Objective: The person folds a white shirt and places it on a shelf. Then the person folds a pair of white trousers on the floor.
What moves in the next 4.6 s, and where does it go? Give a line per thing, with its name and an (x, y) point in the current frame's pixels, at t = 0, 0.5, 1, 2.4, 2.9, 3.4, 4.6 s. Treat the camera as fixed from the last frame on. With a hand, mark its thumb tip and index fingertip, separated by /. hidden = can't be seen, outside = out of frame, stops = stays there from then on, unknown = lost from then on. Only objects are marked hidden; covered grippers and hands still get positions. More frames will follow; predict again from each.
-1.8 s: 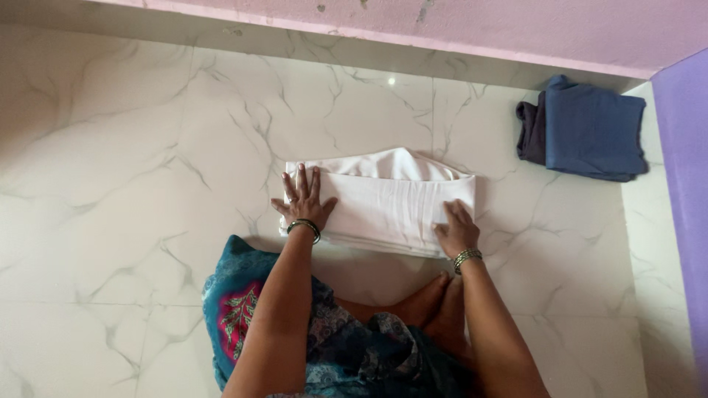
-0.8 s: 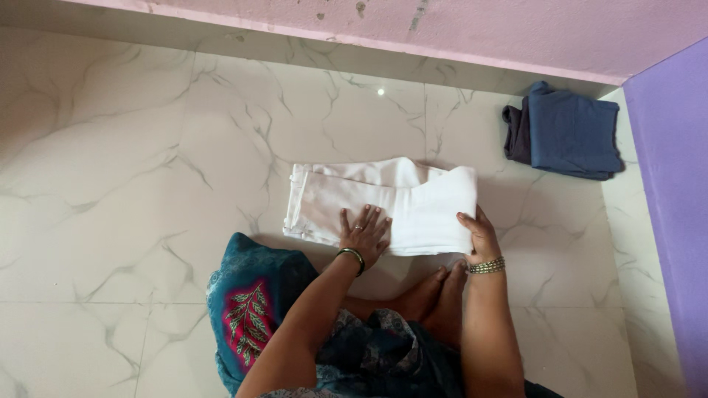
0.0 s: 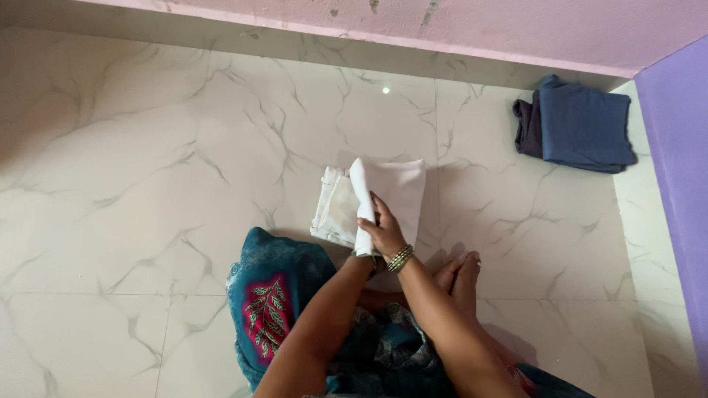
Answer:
left hand: (349, 222)/(358, 195) (334, 202)/(317, 192) (337, 191)/(335, 199) (367, 193)/(349, 168) (367, 195)/(349, 172) (368, 192)/(349, 171) (359, 206)/(338, 212)
right hand: (356, 219)/(369, 190) (366, 212)/(378, 185) (340, 238)/(354, 202) (369, 233)/(386, 208) (371, 196)/(382, 173) (398, 210)/(415, 188) (373, 265)/(380, 228)

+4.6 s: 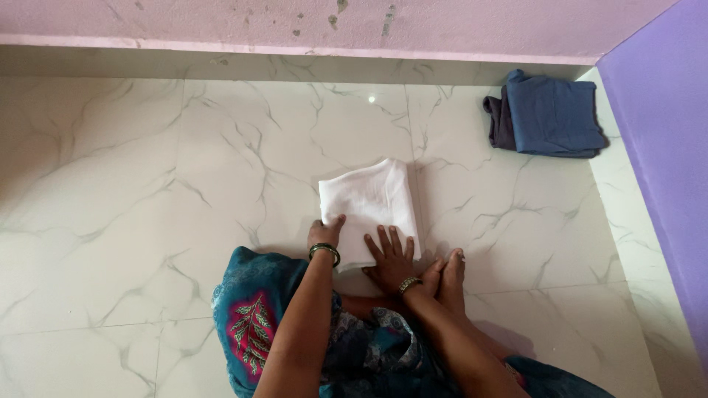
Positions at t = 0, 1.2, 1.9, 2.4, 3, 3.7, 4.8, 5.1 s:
white trousers: (367, 214) (336, 207) (339, 206) (369, 227) (374, 214) stops
left hand: (344, 216)/(326, 225) (362, 235)/(361, 218) (368, 245)/(354, 225) (353, 215)/(355, 203) (362, 234)/(349, 204) (366, 246)/(350, 198) stops
right hand: (364, 273)/(367, 235) (387, 261)/(396, 225) (404, 253)/(404, 226) (406, 250)/(414, 226) (375, 222)/(388, 198) (378, 210)/(388, 188) (376, 233)/(398, 209) (373, 246)/(397, 215)

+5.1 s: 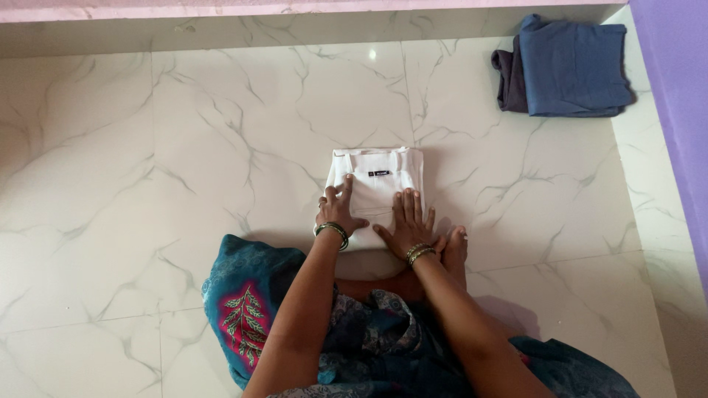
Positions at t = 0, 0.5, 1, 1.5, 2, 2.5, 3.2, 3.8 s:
white trousers: (373, 199) (373, 199) (373, 199) (373, 199) (373, 199) (371, 211) (368, 227) (341, 185)
left hand: (367, 228)/(348, 174) (365, 224)/(347, 174) (351, 208)/(351, 195) (354, 213)/(356, 204) (332, 190)/(319, 185) (347, 205)/(321, 189) (345, 204)/(330, 184) (311, 162)/(311, 153)
right hand: (374, 227)/(400, 192) (378, 223)/(410, 190) (379, 221)/(408, 189) (381, 214)/(410, 186) (426, 196)/(434, 184) (410, 196)/(418, 193) (407, 207)/(397, 208) (399, 177)/(385, 176)

